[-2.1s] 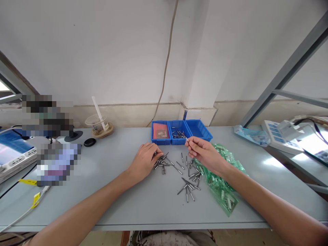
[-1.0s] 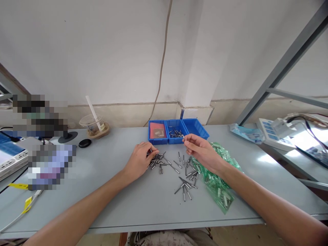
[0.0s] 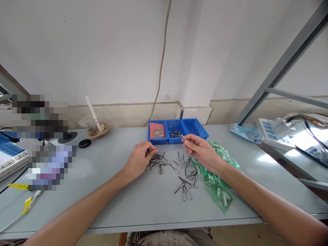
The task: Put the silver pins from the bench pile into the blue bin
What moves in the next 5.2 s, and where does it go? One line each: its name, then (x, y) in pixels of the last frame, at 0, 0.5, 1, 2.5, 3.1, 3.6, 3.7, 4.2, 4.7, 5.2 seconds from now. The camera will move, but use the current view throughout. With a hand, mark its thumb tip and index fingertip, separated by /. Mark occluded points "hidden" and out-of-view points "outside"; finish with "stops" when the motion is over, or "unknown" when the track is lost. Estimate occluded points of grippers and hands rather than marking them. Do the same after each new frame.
silver pin: (182, 137) (182, 137) (183, 137) (180, 144) (185, 136) (180, 142) (179, 143) (185, 137) (185, 137) hidden
right hand: (186, 140)/(184, 141) (186, 140)/(184, 141) (186, 140)/(185, 141) (183, 146)/(185, 147) (188, 137)/(185, 141) (184, 144)/(184, 145) (184, 144)/(184, 146) (189, 135)/(189, 144) (189, 135)/(188, 142) (185, 139)/(183, 140)

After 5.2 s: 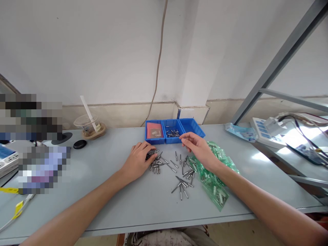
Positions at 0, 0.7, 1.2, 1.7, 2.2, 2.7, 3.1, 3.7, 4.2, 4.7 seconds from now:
silver pin: (176, 156) (174, 156) (177, 143) (180, 143) (180, 146) (180, 141) (179, 139) (181, 137) stops
left hand: (156, 154)/(157, 150) (156, 153)/(157, 151) (157, 154)/(157, 151) (163, 163)/(162, 153) (163, 169)/(166, 156) (160, 162)/(165, 156) (158, 160)/(165, 156) (161, 165)/(166, 156) (155, 160)/(165, 156) (156, 159)/(165, 156)
right hand: (182, 139)/(180, 140) (179, 155)/(179, 157) (180, 144)/(176, 145) (181, 142)/(184, 144) (182, 139)/(189, 152) (183, 139)/(183, 142) (183, 138)/(180, 138) (184, 136)/(184, 142) (181, 141)/(183, 143) (183, 138)/(181, 142)

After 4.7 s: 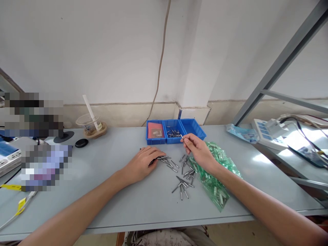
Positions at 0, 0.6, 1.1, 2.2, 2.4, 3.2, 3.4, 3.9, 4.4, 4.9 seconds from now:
silver pin: (182, 137) (177, 144) (180, 138) (174, 146) (178, 141) (182, 136) (183, 137) (175, 144) (183, 136) hidden
right hand: (184, 138)/(182, 142) (180, 146)/(181, 146) (183, 140)/(179, 145) (179, 147)/(179, 149) (181, 143)/(179, 147) (185, 137)/(184, 142) (184, 138)/(187, 145) (179, 145)/(182, 149) (186, 135)/(184, 141) (189, 133)/(184, 130)

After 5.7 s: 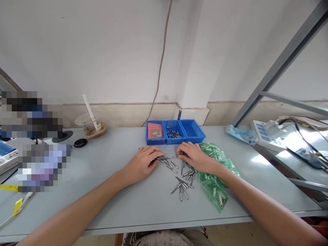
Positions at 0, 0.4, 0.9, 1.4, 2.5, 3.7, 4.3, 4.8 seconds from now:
silver pin: (175, 157) (178, 144) (178, 144) (179, 142) (174, 151) (178, 149) (190, 169) (181, 166)
pile of silver pins: (160, 160) (160, 159) (159, 159) (159, 159) (160, 159) (158, 162) (153, 163) (147, 162)
left hand: (156, 159)/(166, 156) (156, 159)/(164, 155) (158, 159)/(162, 153) (158, 159)/(162, 153) (159, 160)/(163, 153) (163, 169)/(165, 152) (154, 177)/(152, 153) (142, 176)/(137, 154)
right hand: (181, 154)/(181, 158) (183, 145)/(179, 146) (181, 145)/(179, 148) (183, 144)/(180, 146) (180, 148)/(178, 152) (180, 149)/(179, 153) (192, 171)/(188, 175) (184, 169)/(180, 171)

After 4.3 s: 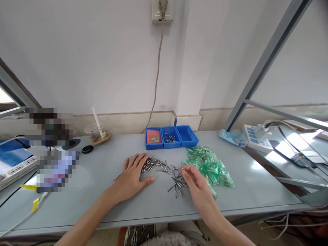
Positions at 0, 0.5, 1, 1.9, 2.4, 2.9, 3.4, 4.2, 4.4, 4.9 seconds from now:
silver pin: (182, 167) (175, 166) (167, 149) (174, 135) (176, 138) (174, 139) (175, 144) (176, 139) (175, 139) (174, 142)
pile of silver pins: (151, 165) (146, 164) (160, 166) (169, 170) (168, 166) (167, 167) (166, 166) stops
small cluster of silver pins: (178, 182) (175, 182) (166, 177) hidden hidden hidden hidden hidden hidden hidden
left hand: (152, 177)/(150, 156) (142, 177)/(137, 157) (167, 190)/(159, 158) (175, 179)/(171, 161) (170, 171)/(170, 162) (169, 171)/(169, 162) (168, 170)/(168, 162) stops
right hand: (183, 169)/(181, 173) (177, 168)/(174, 170) (169, 150)/(165, 151) (175, 136)/(175, 139) (177, 139)/(177, 141) (177, 140)/(176, 143) (174, 145)/(177, 146) (177, 141)/(176, 143) (177, 141)/(175, 143) (174, 144)/(178, 144)

